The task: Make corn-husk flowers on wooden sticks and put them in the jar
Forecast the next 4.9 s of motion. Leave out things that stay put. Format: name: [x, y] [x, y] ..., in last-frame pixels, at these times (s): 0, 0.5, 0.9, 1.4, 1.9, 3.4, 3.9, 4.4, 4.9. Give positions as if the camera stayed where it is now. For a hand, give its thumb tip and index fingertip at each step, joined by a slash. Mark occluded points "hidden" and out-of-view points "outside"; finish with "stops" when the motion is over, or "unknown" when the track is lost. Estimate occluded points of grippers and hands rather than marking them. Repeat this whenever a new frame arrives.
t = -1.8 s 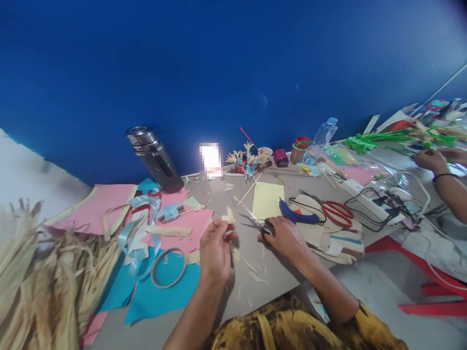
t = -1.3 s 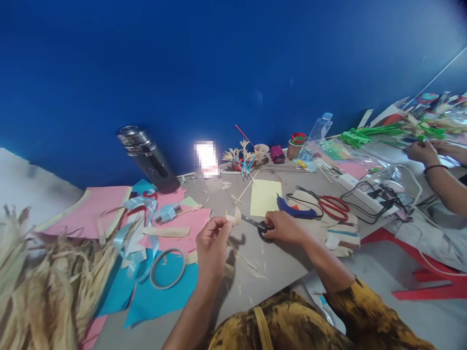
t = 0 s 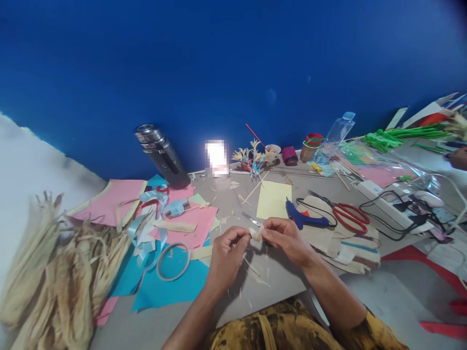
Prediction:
small corn-husk petal piece: [255, 233] [265, 217] [259, 214] stops
wide flat corn-husk strip: [202, 253] [221, 264] [222, 264] [216, 264] stops
thin corn-husk strip: [252, 266] [252, 266] [252, 266] [252, 266] [240, 255] [235, 258] [235, 254] [260, 250] [250, 252]
curved corn-husk sliver: hidden hidden hidden hidden hidden hidden hidden [219, 228] [238, 240]
left hand: [249, 237]/[252, 240] [198, 255]/[202, 259] [209, 247]/[213, 245] [194, 246]/[197, 237] [215, 246]/[220, 252] [237, 250]/[235, 259] [241, 254]/[237, 264] [218, 234]/[216, 234] [255, 250]/[253, 259]
right hand: [260, 231]/[264, 240] [268, 212]/[268, 221] [265, 211]/[263, 220] [268, 217]/[265, 217] [249, 254]/[253, 259] [244, 253]/[244, 259] [246, 251]/[246, 256] [260, 233]/[262, 242] [254, 238]/[248, 238]

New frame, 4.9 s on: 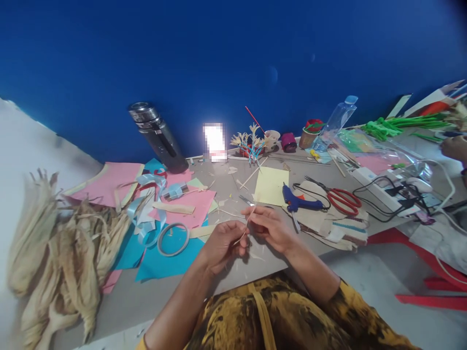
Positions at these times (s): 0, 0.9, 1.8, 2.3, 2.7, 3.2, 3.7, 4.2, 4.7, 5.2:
thin corn-husk strip: [247, 226] [254, 228] [258, 235] [263, 241] [259, 236] [258, 240] [257, 234] [257, 248] [270, 252] [247, 225]
left hand: [251, 227]/[249, 236] [256, 249]/[255, 254] [249, 230]/[266, 244] [268, 259]/[264, 261] [263, 261]/[262, 262] [260, 259]/[259, 261] [259, 249]/[261, 256] [261, 257]/[260, 261] [266, 275]/[262, 278] [258, 253]/[240, 251]
right hand: [250, 216]/[244, 218] [260, 210]/[264, 220] [262, 215]/[265, 222] [261, 225]/[269, 228] [258, 211]/[256, 228] [254, 217]/[265, 228] [255, 241]/[250, 245] [261, 237]/[254, 238] [254, 265]/[255, 262] [238, 239]/[250, 237]

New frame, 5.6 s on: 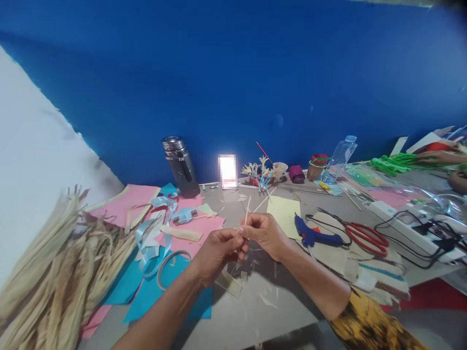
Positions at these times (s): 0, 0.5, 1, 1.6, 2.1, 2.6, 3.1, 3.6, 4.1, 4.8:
thin corn-husk strip: [246, 219] [249, 228] [244, 243] [246, 243] [242, 243] [244, 236] [242, 234] [236, 238] [235, 233] [239, 234]
left hand: [247, 239]/[246, 247] [246, 239]/[253, 249] [250, 252]/[250, 260] [248, 248]/[254, 258] [247, 244]/[249, 257] [247, 240]/[249, 252] [239, 233]/[236, 239] [232, 230]/[231, 231] [234, 230]/[234, 230] [240, 234]/[241, 238]
right hand: [236, 231]/[247, 237] [246, 232]/[244, 237] [241, 235]/[245, 240] [246, 234]/[252, 239] [245, 230]/[239, 238] [248, 220]/[247, 227] [245, 222]/[246, 221] [237, 235]/[240, 230] [234, 240]/[238, 234] [239, 231]/[242, 229]

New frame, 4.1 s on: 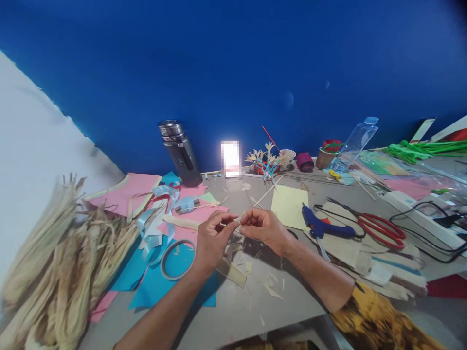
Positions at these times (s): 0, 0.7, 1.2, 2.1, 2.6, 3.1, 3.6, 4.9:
left hand: [238, 221]/[238, 220] [244, 225]/[245, 229] [238, 227]/[241, 222] [239, 221]/[238, 225] [243, 226]/[243, 228] [238, 221]/[235, 221] [239, 222]/[236, 221] [244, 224]/[242, 224]
right hand: [238, 232]/[242, 225] [243, 223]/[247, 219] [240, 227]/[243, 227] [244, 228]/[242, 226] [245, 222]/[243, 221] [243, 226]/[243, 228] [243, 227]/[243, 228] [248, 211]/[251, 217]

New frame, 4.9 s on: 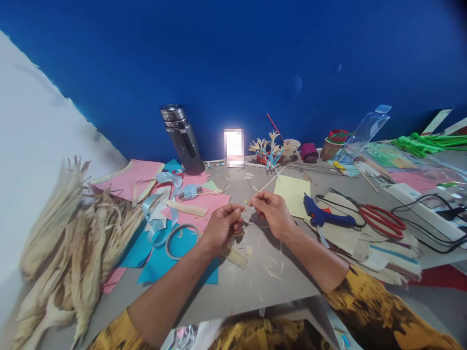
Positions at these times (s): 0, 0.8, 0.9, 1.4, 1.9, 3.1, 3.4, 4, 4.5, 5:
thin corn-husk strip: [245, 209] [245, 211] [245, 211] [242, 209] [242, 210] [238, 217] [241, 219] [244, 211] stops
left hand: [245, 209]/[243, 211] [247, 214]/[247, 220] [248, 214]/[247, 221] [245, 210]/[241, 213] [245, 212]/[239, 213] [244, 209]/[240, 216] [247, 215]/[242, 219] [245, 213]/[241, 213] [244, 211]/[240, 209] [242, 210]/[236, 214]
right hand: [250, 197]/[252, 203] [248, 200]/[251, 206] [249, 200]/[252, 205] [245, 204]/[244, 204] [242, 207]/[245, 213] [241, 212]/[242, 212] [243, 205]/[247, 211] [248, 204]/[250, 205] [243, 211]/[246, 214] [243, 212]/[243, 217]

